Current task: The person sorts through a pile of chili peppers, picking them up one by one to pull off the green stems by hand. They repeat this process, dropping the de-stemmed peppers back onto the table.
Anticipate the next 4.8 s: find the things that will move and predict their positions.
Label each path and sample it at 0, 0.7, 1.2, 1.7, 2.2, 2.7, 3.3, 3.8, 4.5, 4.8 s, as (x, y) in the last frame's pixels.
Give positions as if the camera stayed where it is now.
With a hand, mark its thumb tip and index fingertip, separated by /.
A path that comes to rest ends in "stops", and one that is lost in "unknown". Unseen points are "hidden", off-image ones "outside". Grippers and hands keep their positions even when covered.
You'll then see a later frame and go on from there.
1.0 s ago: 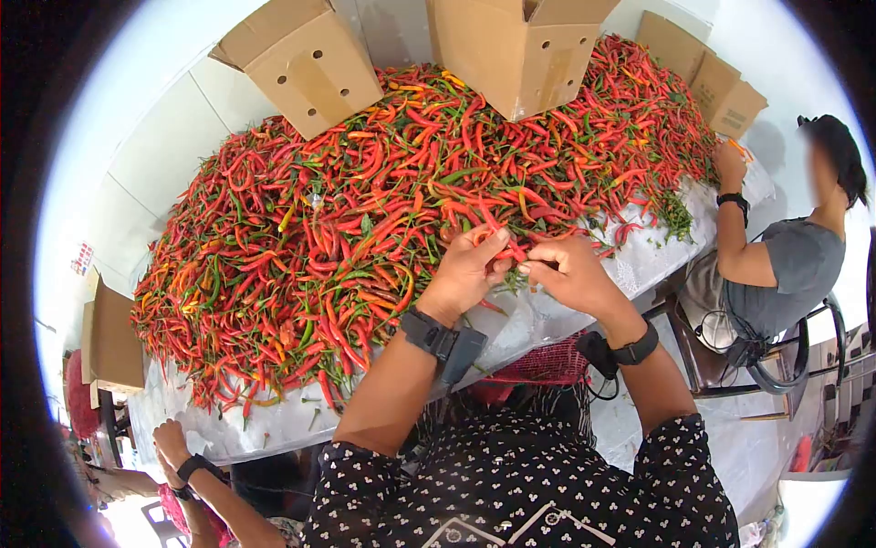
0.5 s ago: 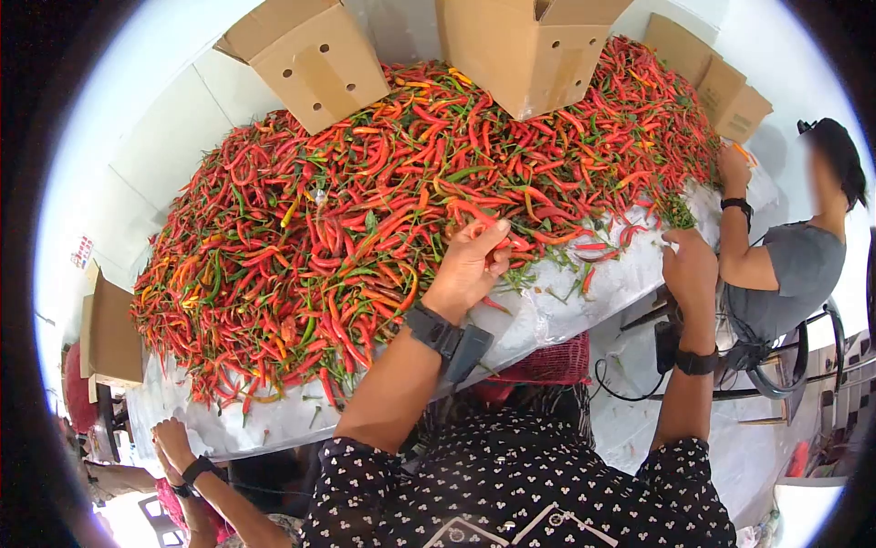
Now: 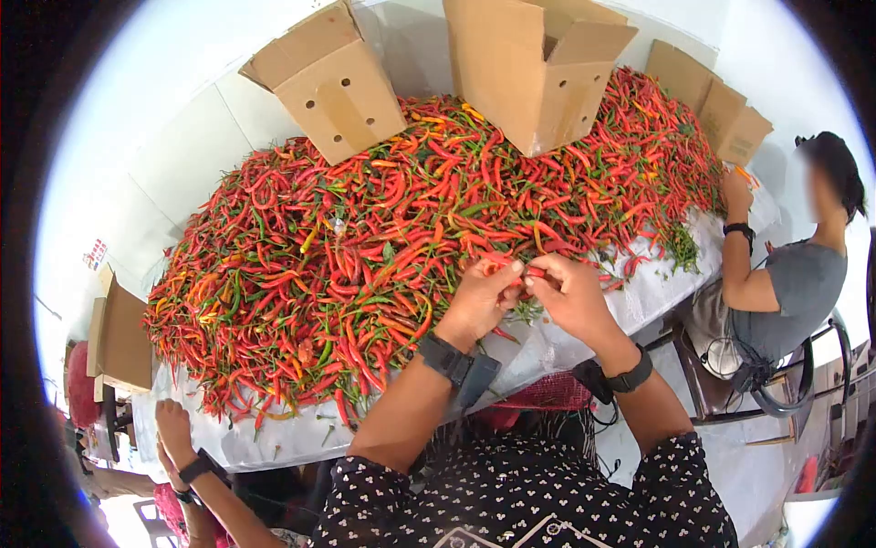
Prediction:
bunch of red chili peppers: (509, 266) (512, 279) (504, 265) (498, 263) (492, 261) (491, 260) (499, 262) (496, 261) (476, 252) (479, 255)
red chili pepper: hidden hidden hidden (519, 197) (545, 232) hidden hidden hidden hidden hidden
red chili pepper: hidden hidden hidden hidden hidden hidden hidden (549, 213) (503, 251) (506, 254)
left hand: (518, 262)/(514, 264) (522, 269)/(522, 269) (517, 264)/(516, 262) (507, 255)/(508, 255) (500, 255)/(500, 253) (506, 255)/(508, 255) (510, 258)/(514, 253) (510, 256)/(514, 250) (489, 244)/(483, 246) (494, 247)/(488, 244)
right hand: (529, 283)/(530, 271) (572, 232)/(573, 224) (497, 184)/(502, 180) (529, 211)/(526, 221) (555, 244)/(555, 246) (559, 235)/(565, 233) (517, 207)/(535, 203) (549, 216)/(539, 224) (522, 251)/(525, 250) (518, 261)/(521, 269)

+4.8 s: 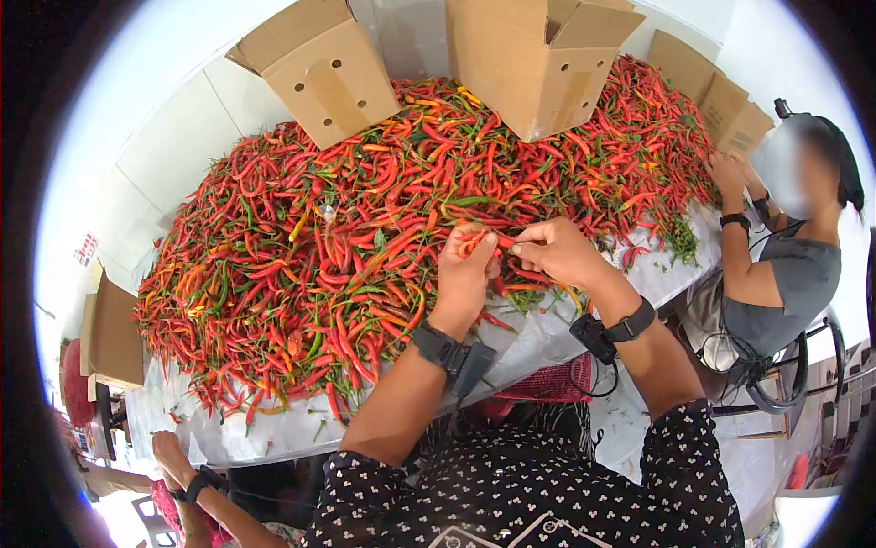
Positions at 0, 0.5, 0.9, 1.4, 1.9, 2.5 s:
bunch of red chili peppers: (475, 244) (491, 252) (482, 261) (485, 258) stops
red chili pepper: (502, 242) (510, 253) (485, 263) (487, 259) stops
left hand: (491, 235)/(484, 232) (493, 241)/(492, 243) (469, 228)/(482, 234) (471, 229)/(483, 238) (476, 229)/(486, 238) (481, 229)/(493, 241)
right hand: (515, 251)/(518, 259) (558, 266)/(554, 266) (690, 271)/(700, 278) (599, 224)/(591, 216) (598, 245)/(594, 234) (570, 217)/(563, 193)

